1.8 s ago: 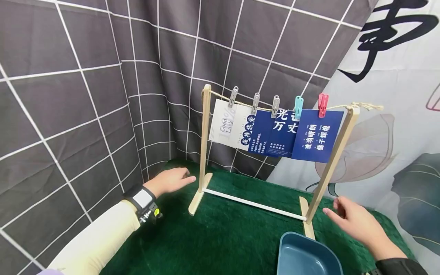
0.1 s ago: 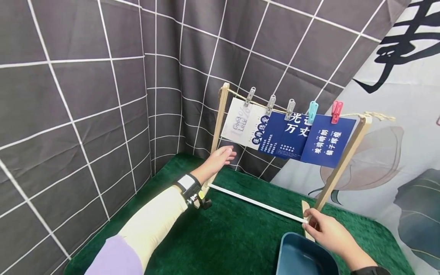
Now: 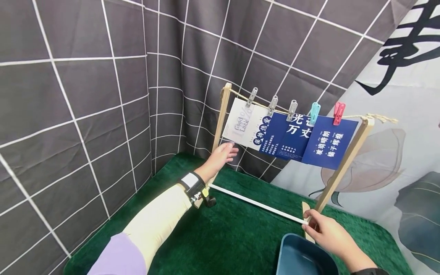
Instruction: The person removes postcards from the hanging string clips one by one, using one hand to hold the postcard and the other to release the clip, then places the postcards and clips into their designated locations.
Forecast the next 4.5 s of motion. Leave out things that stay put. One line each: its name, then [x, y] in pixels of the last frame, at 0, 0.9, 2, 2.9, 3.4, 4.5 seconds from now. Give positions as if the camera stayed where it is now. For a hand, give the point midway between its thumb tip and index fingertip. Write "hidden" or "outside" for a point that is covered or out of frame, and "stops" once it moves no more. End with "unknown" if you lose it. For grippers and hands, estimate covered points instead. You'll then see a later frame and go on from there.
white Good Luck postcard: [241, 122] [241, 123] [241, 125] [241, 125] [241, 126] [234, 140]
left hand: [236, 145] [236, 132] [235, 135] [235, 135] [235, 135] [229, 150]
right hand: [306, 225] [294, 226] [251, 155] [256, 86] [253, 88] [256, 90]

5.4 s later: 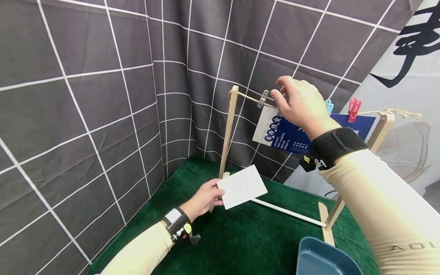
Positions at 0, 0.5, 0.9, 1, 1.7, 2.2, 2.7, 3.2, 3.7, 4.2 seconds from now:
white Good Luck postcard: [241, 187] [240, 219] [227, 236] [227, 236] [226, 236] stops
left hand: [229, 189] [228, 211] [218, 224] [216, 225] [213, 226] [233, 208] [259, 163] [265, 141] stops
right hand: [279, 86] [286, 86] [286, 87] [286, 88] [288, 91] [287, 89] [288, 88] [284, 86] [285, 97] [284, 97]

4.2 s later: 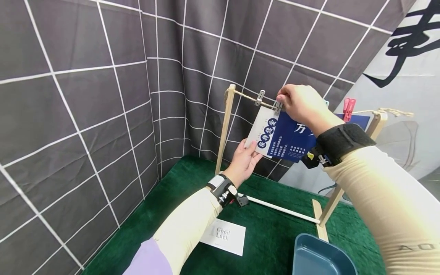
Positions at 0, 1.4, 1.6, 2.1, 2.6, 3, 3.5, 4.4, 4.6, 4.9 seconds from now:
white postcard with blue circles: [265, 132] [235, 190] [234, 200] [225, 224] [226, 233] [226, 235] [229, 236] [239, 237] stops
clear plastic clip: [277, 106] [286, 110] stops
left hand: [258, 139] [224, 185] [223, 192] [218, 212] [220, 222] [215, 222] [216, 224] [233, 203] [248, 180] [263, 152]
right hand: [281, 96] [297, 84] [299, 85] [304, 87] [304, 89] [303, 90] [302, 91] [299, 101] stops

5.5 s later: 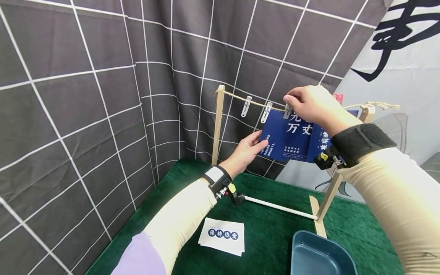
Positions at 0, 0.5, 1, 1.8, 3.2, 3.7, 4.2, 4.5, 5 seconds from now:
blue postcard with small text: [275, 136] [276, 138] [261, 163] [238, 212] [223, 239] stops
left hand: [271, 137] [271, 139] [254, 162] [234, 204] [225, 225] [219, 228] [231, 209] [257, 186] [272, 155]
right hand: [288, 96] [291, 99] [288, 98] [302, 87] [309, 86] [317, 85] stops

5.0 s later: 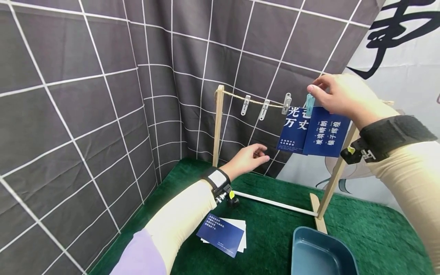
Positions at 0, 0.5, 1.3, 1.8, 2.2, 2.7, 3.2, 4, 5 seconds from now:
blue postcard with four large characters: [294, 130] [296, 130] [295, 136] [272, 164] [255, 193] [228, 227] [223, 237] [223, 238] [242, 245]
turquoise plastic clip: [309, 105] [309, 108] [311, 110] [317, 106] [322, 105] [329, 107] stops
left hand: [272, 153] [289, 135] [287, 136] [261, 159] [251, 182] [233, 215] [224, 225] [223, 219] [297, 159]
right hand: [316, 85] [309, 88] [308, 97] [308, 94] [316, 91] [329, 83] [330, 83] [338, 82] [342, 83]

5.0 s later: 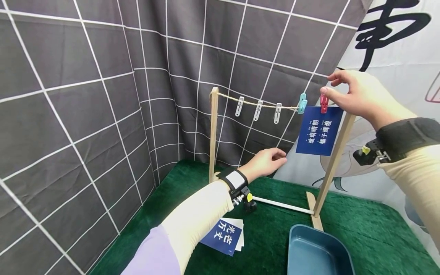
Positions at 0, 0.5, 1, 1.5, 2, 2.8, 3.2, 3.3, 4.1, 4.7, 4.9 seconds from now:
blue postcard with two text lines: [319, 131] [319, 131] [319, 134] [297, 164] [254, 194] [215, 230] [213, 234] [214, 234] [213, 232] stops
red plastic clip: [324, 103] [324, 102] [324, 107] [323, 110] [319, 111] stops
left hand: [291, 158] [308, 138] [309, 139] [286, 166] [248, 188] [217, 221] [217, 224] [217, 224] [213, 222] [208, 211] [204, 210]
right hand: [331, 84] [327, 87] [319, 94] [317, 96] [323, 92] [342, 120] [329, 161] [326, 170] [308, 210] [314, 215] [315, 215]

